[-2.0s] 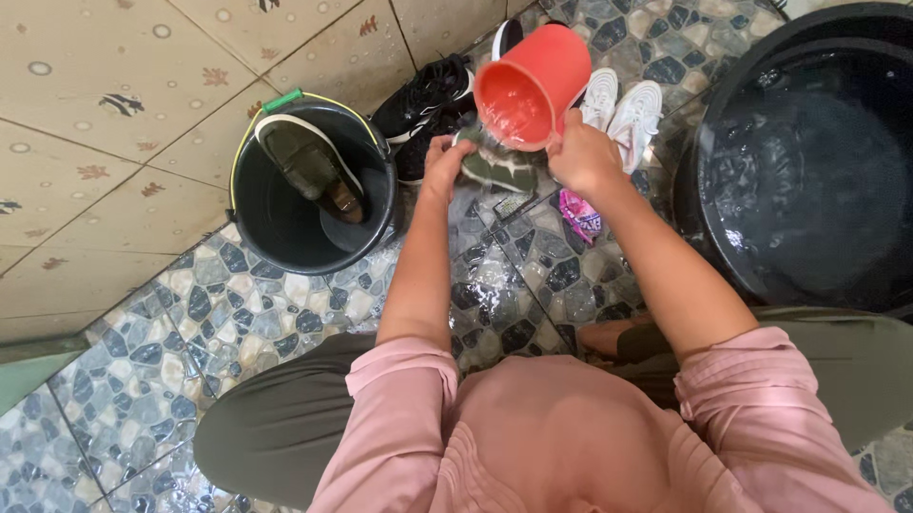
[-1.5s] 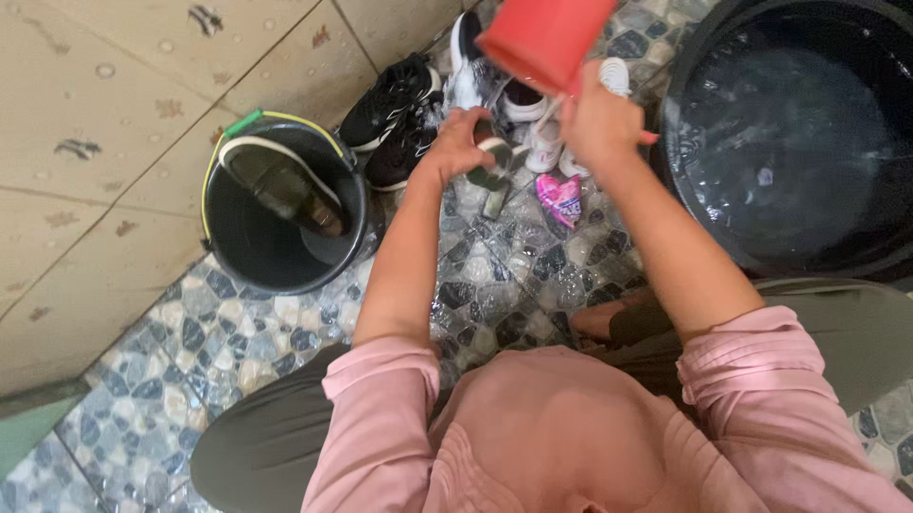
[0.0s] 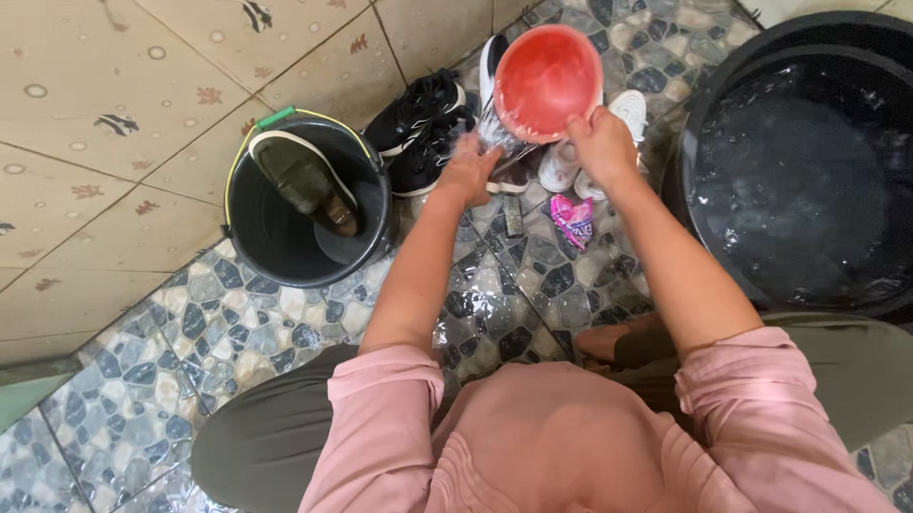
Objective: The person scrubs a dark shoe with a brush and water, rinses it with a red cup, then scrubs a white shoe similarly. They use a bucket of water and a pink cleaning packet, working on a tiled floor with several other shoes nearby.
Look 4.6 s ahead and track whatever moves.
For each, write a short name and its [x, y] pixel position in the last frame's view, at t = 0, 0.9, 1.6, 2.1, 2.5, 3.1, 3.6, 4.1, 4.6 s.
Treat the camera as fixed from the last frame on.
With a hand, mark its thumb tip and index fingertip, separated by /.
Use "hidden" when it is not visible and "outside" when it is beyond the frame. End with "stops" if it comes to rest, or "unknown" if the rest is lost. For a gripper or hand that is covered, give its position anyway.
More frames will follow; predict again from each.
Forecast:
red plastic water dipper: [548, 83] [550, 62] [558, 49] [876, 69] [818, 187] stops
olive green slip-on shoe: [502, 168] [521, 179] [512, 169] [637, 130] [571, 137] [535, 103] [505, 130] [471, 143] [272, 167]
left hand: [478, 192]/[497, 145] [515, 231]/[532, 172] [524, 180]/[508, 129] [649, 119]/[634, 74] [519, 132]/[525, 106] [517, 161]/[486, 126] [487, 156]/[461, 91] [448, 129]/[446, 121] [203, 133]/[178, 125]
right hand: [574, 116]/[584, 122] [552, 109]/[546, 111] [556, 95]/[553, 94] [762, 81]/[725, 75] [657, 116]/[642, 115] [542, 66]/[555, 28] [549, 85]/[545, 90] [519, 117]/[517, 96] [322, 183]/[303, 148]

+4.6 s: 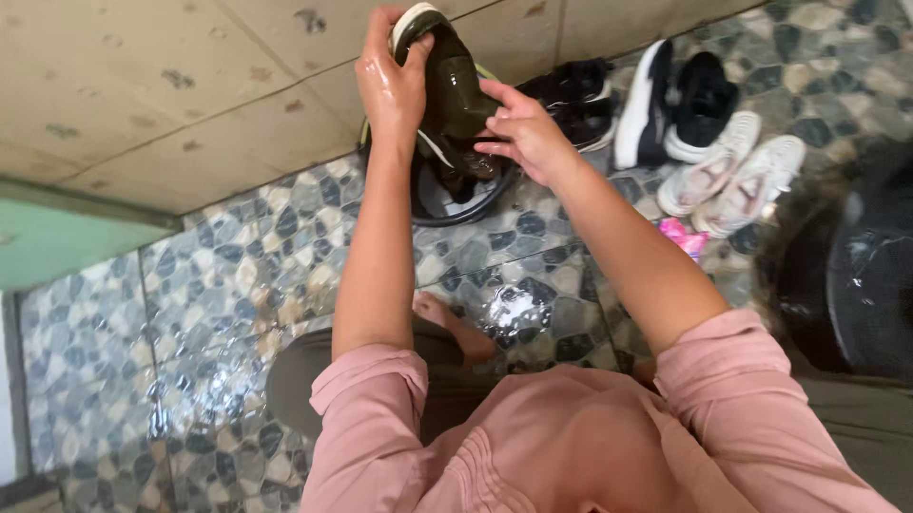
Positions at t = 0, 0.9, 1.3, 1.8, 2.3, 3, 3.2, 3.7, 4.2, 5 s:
olive green slip-on shoe: [448, 93] [440, 160] [412, 158] stops
black sneaker with tan sole: [582, 125] [582, 125] [582, 125] [582, 125] [552, 152] [566, 207] stops
small scrub brush: [620, 243] [620, 243] [620, 243] [620, 243] [620, 243] [620, 243] [620, 243] [646, 211] [641, 200] [638, 212]
pink detergent packet: [682, 238] [682, 238] [682, 238] [682, 238] [682, 238] [668, 244] [660, 243] [655, 241] [643, 241] [647, 251]
left hand: [424, 36]/[408, 20] [404, 128]/[398, 96] [472, 126]/[465, 84] [577, 185]/[591, 153] [581, 173]/[579, 168] [613, 252]/[612, 232] [613, 256]/[611, 239] [635, 224]/[634, 200] [635, 215]/[632, 189] [629, 225]/[622, 198]
right hand: [488, 125]/[481, 86] [463, 173]/[456, 156] [482, 144]/[477, 105] [622, 204]/[639, 173] [647, 222]/[660, 193] [670, 264]/[690, 240] [655, 264]/[684, 239] [670, 235]/[674, 234] [653, 224]/[662, 211] [643, 230]/[646, 231]

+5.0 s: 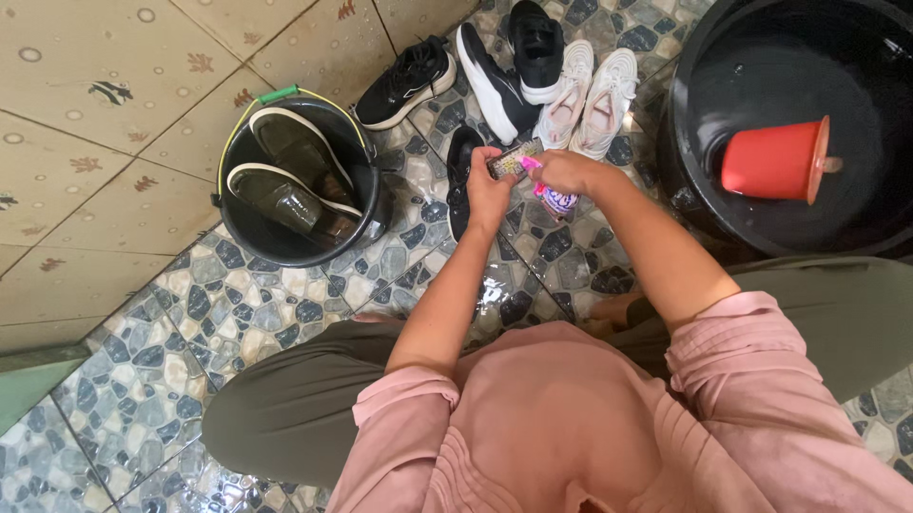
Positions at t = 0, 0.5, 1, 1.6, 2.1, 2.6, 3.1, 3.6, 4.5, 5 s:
small scrub brush: [516, 160] [520, 161] [521, 165] [550, 144] [621, 133] [609, 116] [562, 110] [538, 180] stops
pink detergent packet: [551, 190] [558, 190] [560, 195] [562, 206] stops
left hand: [515, 175]/[497, 153] [518, 175]/[501, 154] [519, 175]/[506, 156] [555, 156]/[539, 137] [624, 133]/[619, 107] [611, 117]/[607, 90] [568, 114]/[557, 95] [505, 190]/[487, 153] [720, 129]/[739, 74] [712, 134]/[728, 83]
right hand: [530, 173]/[535, 173] [536, 170]/[551, 176] [537, 174]/[554, 180] [618, 117]/[627, 92] [736, 115]/[727, 112] [705, 76]/[686, 78] [602, 144]/[575, 100] [554, 162]/[539, 169] [827, 143]/[910, 109] [801, 115]/[826, 103]

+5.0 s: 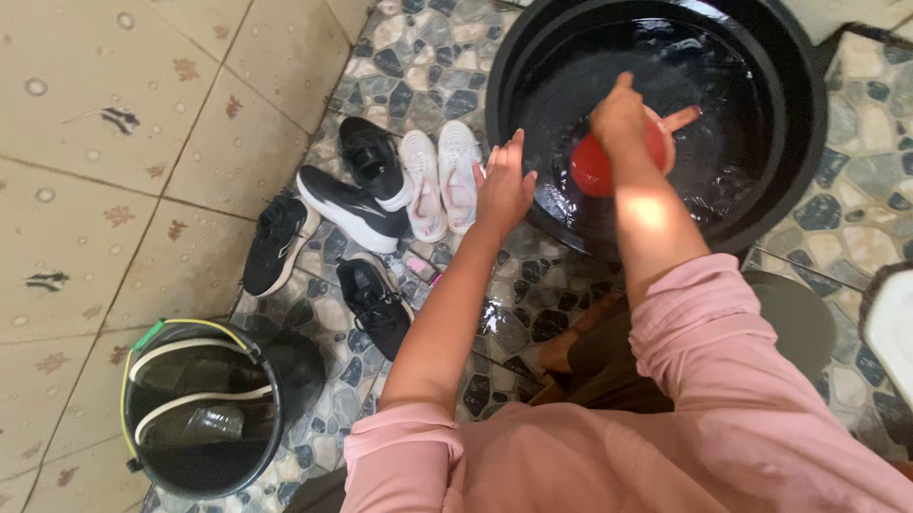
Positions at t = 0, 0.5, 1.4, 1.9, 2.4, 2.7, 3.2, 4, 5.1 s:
red plastic water dipper: [625, 154] [562, 137] [536, 58] [371, 227] [344, 275] [328, 291] [345, 245] [417, 218] [456, 209]
black sneaker with tan sole: [377, 305] [377, 305] [377, 305] [377, 305] [333, 282] [379, 310] [372, 295] [365, 283] [378, 273]
left hand: [532, 178]/[517, 131] [512, 181]/[495, 140] [421, 235]/[396, 208] [414, 358]/[378, 322] [364, 331]/[342, 313] [338, 305]/[336, 302] [358, 297]/[345, 283] [337, 284]/[323, 279] [350, 259]/[335, 262]
right hand: [608, 105]/[624, 84] [586, 168]/[608, 144] [546, 80]/[543, 93] [415, 226]/[422, 245] [394, 276]/[406, 289] [377, 283]/[389, 286] [396, 249]/[409, 233] [453, 229]/[453, 250] [476, 222]/[467, 223]

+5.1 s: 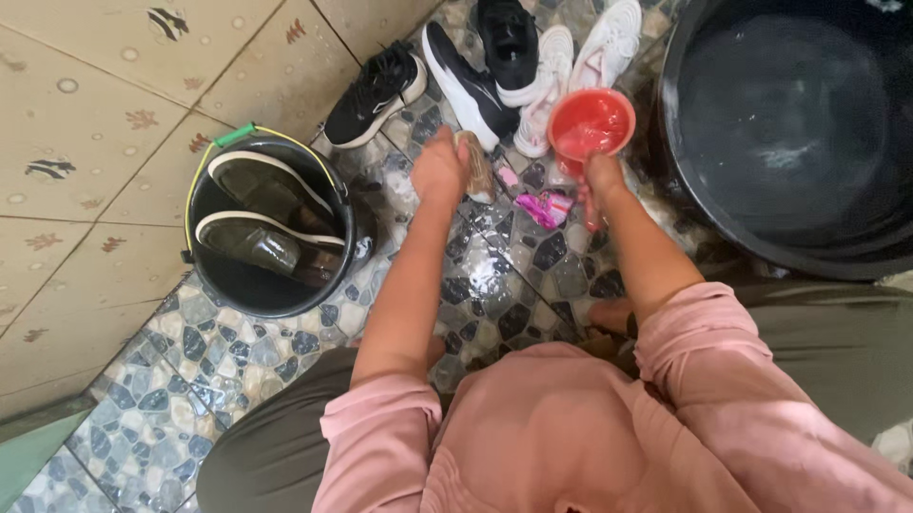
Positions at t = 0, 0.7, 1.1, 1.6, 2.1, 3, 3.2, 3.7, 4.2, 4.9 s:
black sneaker with tan sole: [475, 167] [469, 159] [465, 169] [457, 179] [455, 184] [464, 189] [455, 190] [456, 202] [462, 196] [449, 193]
small scrub brush: [506, 177] [506, 177] [511, 175] [495, 158] [461, 164] [449, 183] [458, 170] [437, 176] [484, 165] [449, 178]
left hand: [465, 136]/[447, 134] [453, 133]/[436, 125] [447, 147]/[433, 141] [417, 162]/[431, 152] [414, 171]/[428, 161] [417, 179]/[432, 167] [419, 182]/[432, 173] [425, 184]/[437, 176] [429, 183]/[441, 174] [410, 178]/[441, 164]
right hand: [590, 157]/[580, 153] [547, 149]/[551, 140] [511, 195]/[520, 168] [505, 144]/[490, 153] [457, 177]/[453, 145] [460, 204]/[454, 166] [459, 191]/[459, 159] [456, 182]/[448, 149] [477, 189]/[482, 164] [450, 200]/[446, 160]

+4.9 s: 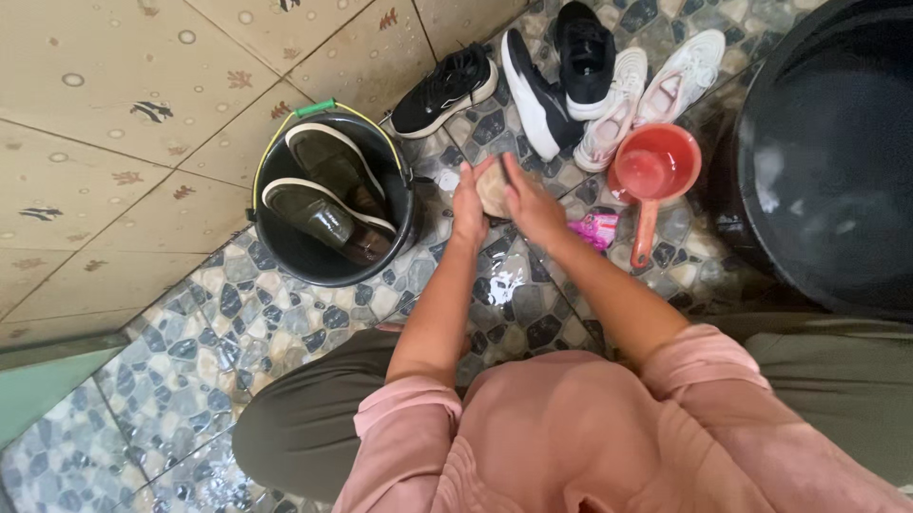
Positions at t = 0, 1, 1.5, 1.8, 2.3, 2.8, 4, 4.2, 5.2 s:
black sneaker with tan sole: [495, 190] [511, 171] [510, 187] [521, 196] [525, 200] [504, 178] [507, 171] [500, 174] [517, 192]
small scrub brush: [506, 170] [527, 142] [508, 154] [513, 140] [520, 142] [510, 165] [527, 167] [530, 178] [475, 180]
left hand: [464, 166]/[495, 159] [518, 195]/[493, 149] [516, 189]/[503, 151] [521, 203]/[511, 166] [527, 206]/[518, 168] [508, 195]/[501, 152] [501, 178]/[491, 157] [488, 174]/[484, 162] [484, 195]/[474, 181]
right hand: [502, 191]/[506, 153] [526, 160]/[538, 124] [511, 183]/[517, 140] [512, 170]/[519, 130] [514, 170]/[520, 133] [507, 189]/[510, 148] [523, 190]/[533, 159] [522, 198]/[533, 164] [499, 190]/[499, 160]

